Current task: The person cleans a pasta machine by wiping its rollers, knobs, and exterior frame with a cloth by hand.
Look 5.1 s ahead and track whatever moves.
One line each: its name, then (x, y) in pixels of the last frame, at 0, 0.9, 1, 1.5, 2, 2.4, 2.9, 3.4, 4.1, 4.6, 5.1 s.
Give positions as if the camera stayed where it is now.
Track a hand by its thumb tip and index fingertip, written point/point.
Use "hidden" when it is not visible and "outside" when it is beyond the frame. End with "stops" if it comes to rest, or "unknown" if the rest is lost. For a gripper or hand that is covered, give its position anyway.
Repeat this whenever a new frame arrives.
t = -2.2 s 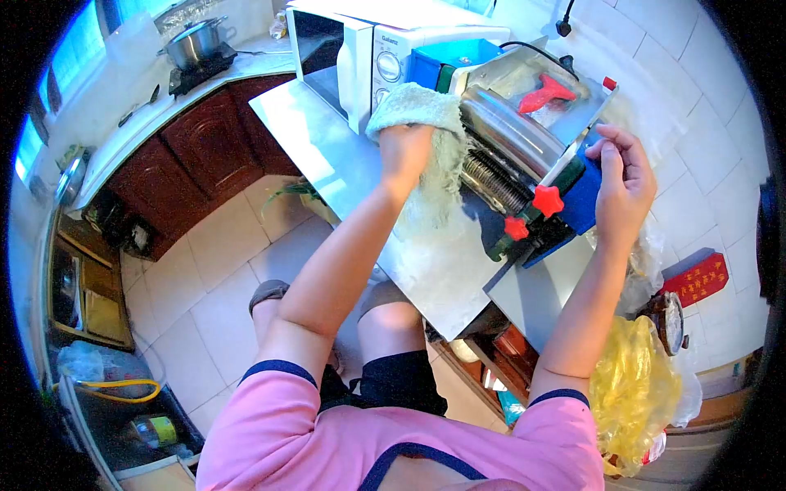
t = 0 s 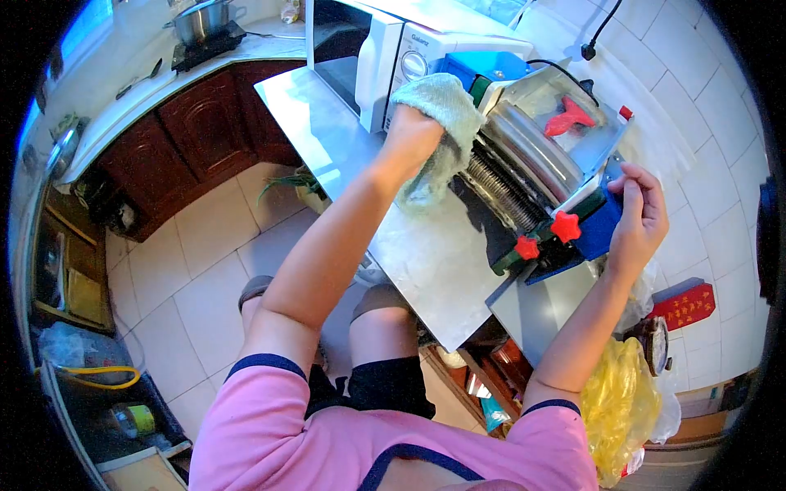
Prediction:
light blue-green cleaning cloth: (445, 120) (443, 123) (453, 122) (455, 119) (447, 121) (445, 122) (438, 131) (446, 125) (414, 132) (434, 135) (428, 135)
left hand: (463, 110)/(464, 90) (460, 109)/(466, 88) (463, 105)/(468, 83) (458, 104)/(459, 83) (453, 98)/(459, 81) (457, 102)/(462, 84) (455, 112)/(460, 94) (460, 104)/(464, 88) (375, 91)/(397, 83) (444, 107)/(449, 93) (440, 110)/(452, 101)

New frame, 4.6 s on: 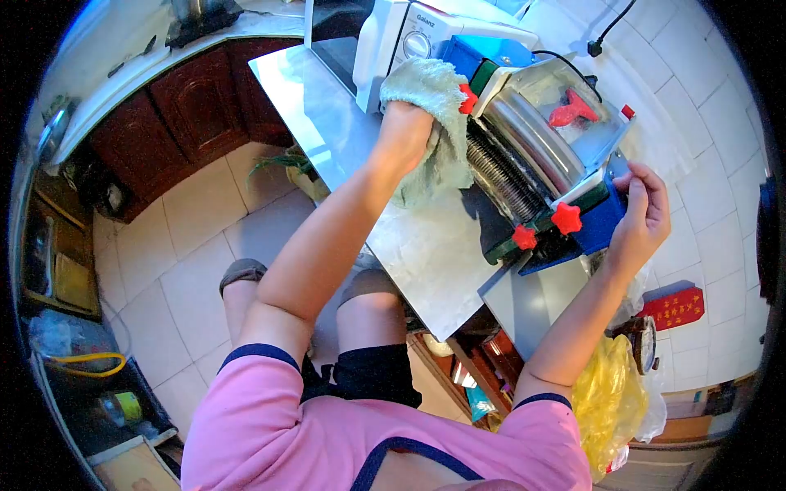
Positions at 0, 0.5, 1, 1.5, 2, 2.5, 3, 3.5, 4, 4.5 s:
light blue-green cleaning cloth: (436, 117) (430, 116) (445, 119) (451, 117) (449, 120) (450, 124) (446, 132) (455, 121) stops
left hand: (448, 88)/(454, 75) (444, 91)/(457, 82) (462, 99)/(462, 80) (465, 95)/(465, 83) (461, 93)/(463, 82) (462, 95)/(465, 86) (455, 91)/(457, 83) (473, 97)/(467, 74) (468, 100)/(476, 85) (466, 95)/(474, 83)

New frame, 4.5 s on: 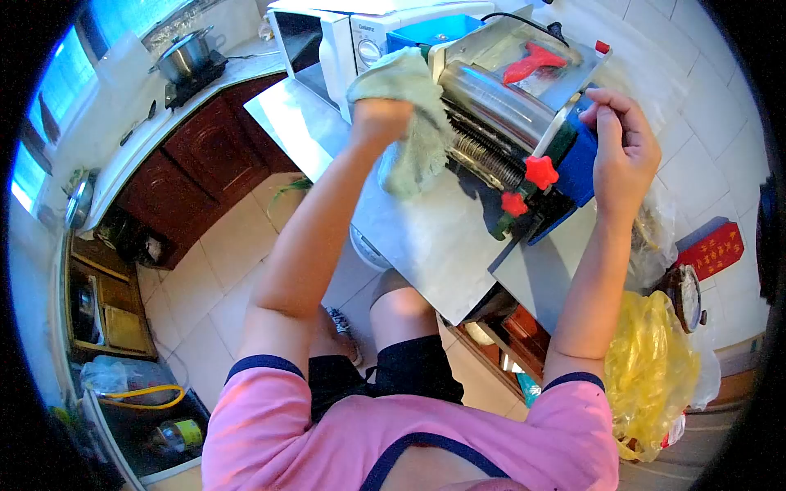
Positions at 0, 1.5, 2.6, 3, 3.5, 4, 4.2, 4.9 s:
light blue-green cleaning cloth: (415, 113) (405, 118) (396, 89) (345, 119) (354, 224) (359, 216) (344, 243) (390, 132)
left hand: (414, 83)/(419, 69) (410, 93)/(415, 74) (422, 104)/(428, 88) (359, 110)/(367, 103) (326, 242)/(341, 236) (363, 180)/(375, 182) (371, 155)/(383, 149) (413, 83)/(422, 83)
right hand: (606, 107)/(592, 94) (511, 296)/(504, 295) (408, 374)/(404, 373) (395, 422)/(393, 420) (385, 235)/(398, 230) (375, 214)/(380, 196) (388, 206)/(392, 190) (404, 100)/(413, 96)

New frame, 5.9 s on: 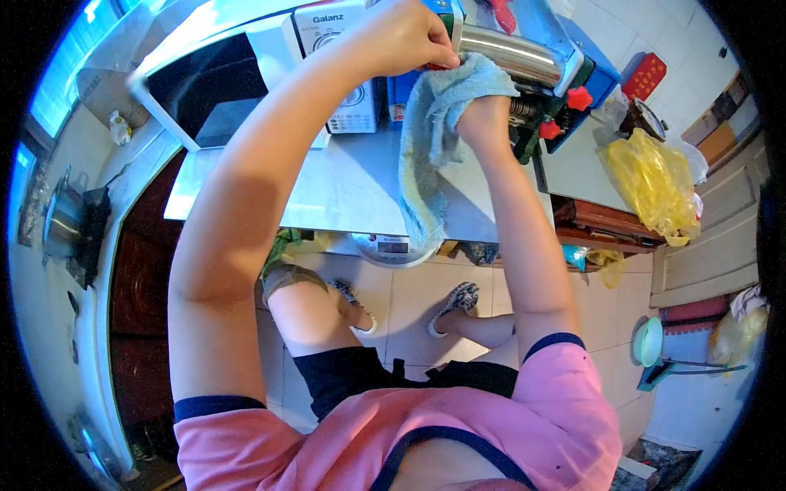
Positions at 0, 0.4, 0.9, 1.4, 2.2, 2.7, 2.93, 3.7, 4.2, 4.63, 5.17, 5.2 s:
light blue-green cleaning cloth: (440, 117) (437, 116) (468, 144) (462, 105) (476, 103) (461, 91) (463, 98) (462, 99) (464, 113) (464, 115) (458, 123) (457, 123)
left hand: (454, 55)/(444, 52) (456, 63)/(442, 55) (413, 13)/(417, 28) (434, 78)/(433, 69) (430, 76)/(429, 63) (427, 92)/(433, 63) (420, 97)/(427, 61) (407, 97)/(427, 60) stops
right hand: (430, 75)/(443, 72) (430, 77)/(444, 76) (492, 101)/(488, 85) (448, 76)/(455, 53) (460, 65)/(464, 45) (436, 67)/(446, 50) (438, 70)/(448, 54) (438, 76)/(453, 60) (441, 83)/(455, 61) (453, 76)/(453, 68) (490, 68)/(468, 62) (485, 68)/(465, 61)

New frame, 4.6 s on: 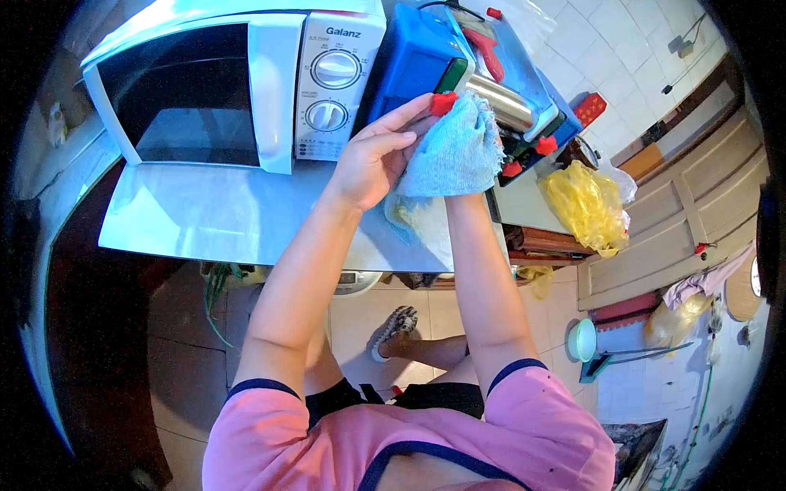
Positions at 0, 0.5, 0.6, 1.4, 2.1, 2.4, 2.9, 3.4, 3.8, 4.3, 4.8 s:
light blue-green cleaning cloth: (451, 155) (447, 163) (447, 162) (447, 162) (466, 146) (434, 147) (418, 149) (419, 149) (420, 151) (417, 150) (441, 158)
left hand: (414, 134)/(433, 98) (411, 134)/(431, 101) (411, 135)/(431, 101) (406, 131)/(426, 99) (403, 127)/(422, 99) (402, 130)/(425, 100) (398, 121)/(417, 106) (391, 116)/(411, 111) (392, 113)/(417, 108) (386, 111)/(413, 104) (381, 109)/(420, 99)
right hand: (446, 116)/(446, 108) (483, 115)/(467, 106) (480, 114)/(464, 105) (458, 119)/(458, 100) (468, 102)/(465, 91) (447, 99)/(458, 88) (433, 100)/(450, 83) (427, 102)/(453, 89) (433, 120)/(450, 92) (430, 113)/(450, 94) (473, 149)/(483, 125)

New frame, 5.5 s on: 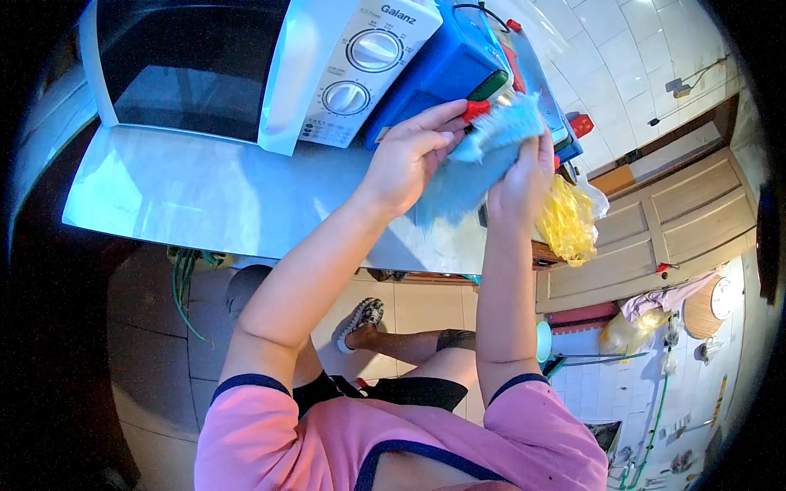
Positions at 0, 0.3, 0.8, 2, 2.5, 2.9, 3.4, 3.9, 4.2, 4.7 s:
light blue-green cleaning cloth: (485, 150) (478, 158) (484, 138) (461, 180) (455, 159) (466, 150) (434, 222) (477, 229) (530, 193) (529, 192)
left hand: (447, 130)/(467, 106) (436, 127)/(451, 105) (458, 140)/(465, 106) (472, 113)/(470, 102) (461, 117)/(463, 98) (447, 117)/(461, 102) (476, 103)/(468, 111) (530, 141)/(529, 130) (558, 173)/(568, 163) (555, 167)/(557, 156)
right hand: (534, 129)/(525, 111) (529, 145)/(516, 126) (511, 122)/(499, 107) (501, 134)/(488, 133) (487, 122)/(477, 123) (486, 112)/(505, 106) (453, 217)/(467, 204) (498, 222)/(504, 213) (557, 177)/(553, 174) (554, 174)/(549, 171)

